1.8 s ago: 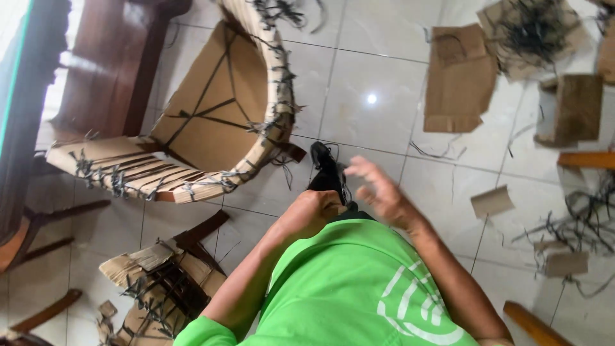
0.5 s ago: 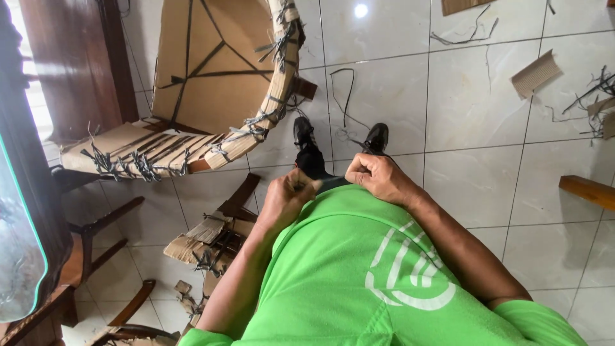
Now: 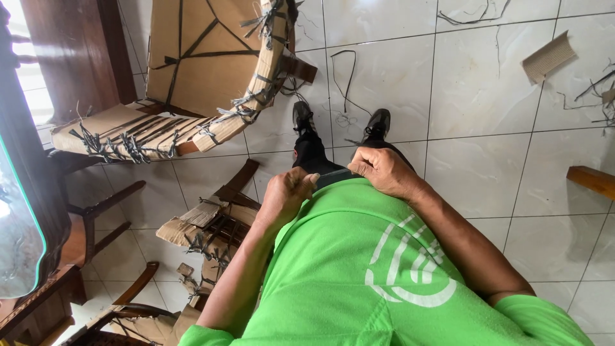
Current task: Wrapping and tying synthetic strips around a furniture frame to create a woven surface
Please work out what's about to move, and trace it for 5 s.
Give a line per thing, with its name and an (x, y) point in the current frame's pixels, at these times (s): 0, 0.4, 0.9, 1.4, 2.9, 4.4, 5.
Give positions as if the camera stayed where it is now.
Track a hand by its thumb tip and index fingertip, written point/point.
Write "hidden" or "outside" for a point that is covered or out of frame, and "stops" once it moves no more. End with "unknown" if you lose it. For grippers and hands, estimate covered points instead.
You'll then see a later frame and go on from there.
black synthetic strip: (332, 176) (328, 174) (297, 161) (261, 120) (295, 122) (277, 114) (211, 91)
left hand: (316, 178)/(313, 191) (303, 173)/(306, 190) (239, 156)/(244, 161) (167, 86)/(184, 110) (250, 79)/(242, 81) (274, 115)/(280, 98) (227, 138)/(239, 140)
right hand: (351, 164)/(357, 173) (349, 165)/(358, 174) (352, 159)/(356, 170) (355, 143)/(353, 154) (319, 130)/(319, 136) (281, 114)/(285, 118) (222, 77)/(222, 70)

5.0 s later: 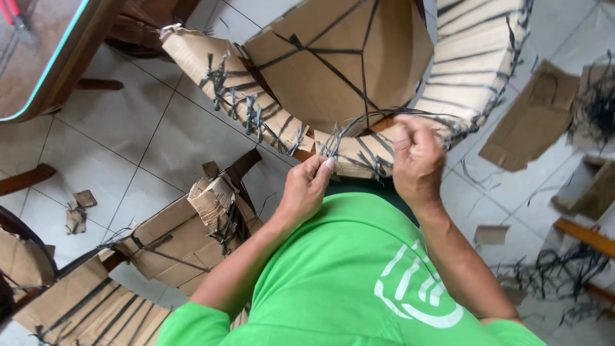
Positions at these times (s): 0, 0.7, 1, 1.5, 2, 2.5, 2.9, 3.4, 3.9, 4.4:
black synthetic strip: (360, 117) (320, 160) (319, 165) (328, 178) (338, 176) (342, 161) (344, 168) (312, 166) (296, 170) (257, 174)
left hand: (332, 162)/(337, 169) (303, 198)/(309, 206) (298, 213)/(306, 222) (285, 211)/(294, 217) (286, 185)/(291, 187) (294, 145)/(281, 134) (300, 141)/(309, 148) (291, 168)/(301, 174) (281, 178)/(289, 183) (244, 205)/(251, 210)
right hand: (400, 129)/(397, 118) (323, 89)/(319, 79) (316, 93)/(315, 90) (321, 114)/(320, 109) (321, 125)/(325, 124) (321, 119)/(323, 120) (318, 114)/(318, 114) (297, 120)/(294, 110) (288, 145)/(279, 138) (292, 136)/(288, 132)

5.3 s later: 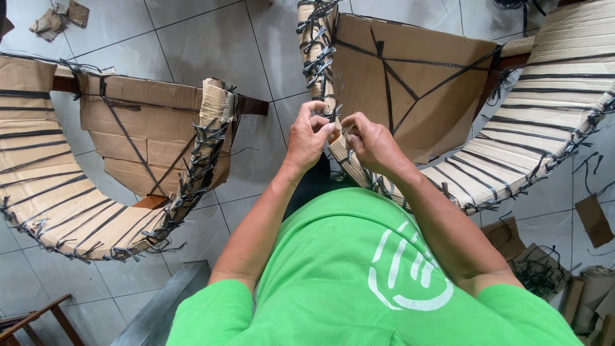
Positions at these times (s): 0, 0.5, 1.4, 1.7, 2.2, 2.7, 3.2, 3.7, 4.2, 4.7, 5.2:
black synthetic strip: (338, 125) (337, 120) (334, 134) (335, 132) (330, 129) (332, 131) (328, 130) (326, 132) (322, 137) (322, 135) (330, 138)
left hand: (331, 127)/(323, 107) (337, 123)/(329, 103) (334, 139)/(343, 138) (340, 134)/(342, 140) (331, 132)/(336, 138) (329, 127)/(333, 133) (325, 126)/(326, 134) (324, 124)/(323, 136) (318, 122)/(321, 133) (309, 120)/(306, 117) (333, 147)/(331, 144)
right hand: (349, 139)/(343, 127) (333, 137)/(328, 135) (337, 139)/(333, 131) (342, 122)/(340, 105) (337, 130)/(339, 119) (340, 136)/(342, 135) (334, 141)/(337, 134) (331, 140)/(332, 133) (331, 142)/(333, 144) (330, 143)/(333, 143) (332, 134)/(331, 138)

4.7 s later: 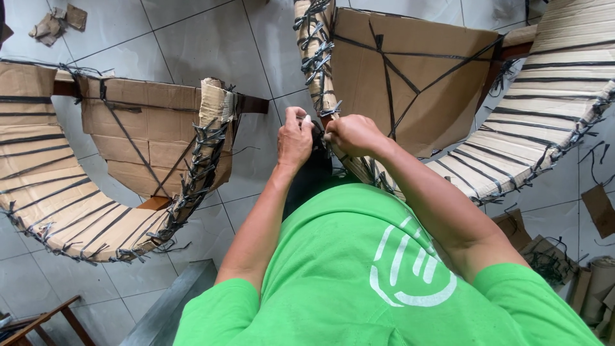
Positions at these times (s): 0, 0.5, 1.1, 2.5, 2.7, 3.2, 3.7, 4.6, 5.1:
black synthetic strip: (320, 133) (329, 135) (334, 133) (342, 128) (346, 126) (344, 128) (343, 123) (336, 118) (341, 124)
left hand: (306, 118)/(303, 115) (332, 145)/(330, 142) (322, 139)/(322, 150) (322, 131)/(323, 144) (327, 123)/(329, 136) (347, 135)/(345, 127) (346, 132)/(346, 126) (339, 119)/(336, 117) (340, 133)/(331, 111)
right hand: (329, 141)/(332, 141) (330, 132)/(329, 136) (346, 128)/(347, 129) (364, 123)/(363, 126) (366, 125)/(367, 130) (352, 130)/(352, 133) (355, 117)/(355, 120) (342, 131)/(344, 126) (343, 126)/(347, 124)

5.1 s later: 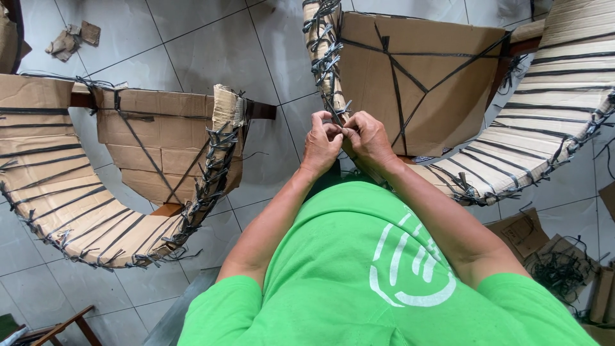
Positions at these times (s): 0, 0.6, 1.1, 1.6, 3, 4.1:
black synthetic strip: (340, 129) (339, 128) (328, 118) (333, 122) (334, 126) (343, 125)
left hand: (340, 138)/(329, 117) (338, 137)/(329, 122) (336, 137)/(327, 121) (331, 135)/(323, 123) (331, 126)/(330, 128) (329, 134)/(327, 137)

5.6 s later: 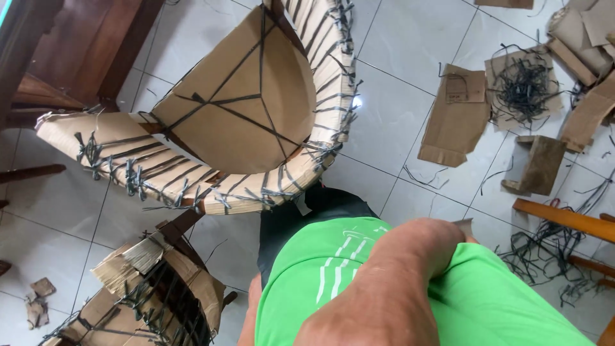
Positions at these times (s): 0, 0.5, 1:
left hand: (280, 243)/(279, 239) (254, 244)/(254, 235) (279, 254)/(280, 247)
right hand: outside outside (337, 248)/(341, 250)

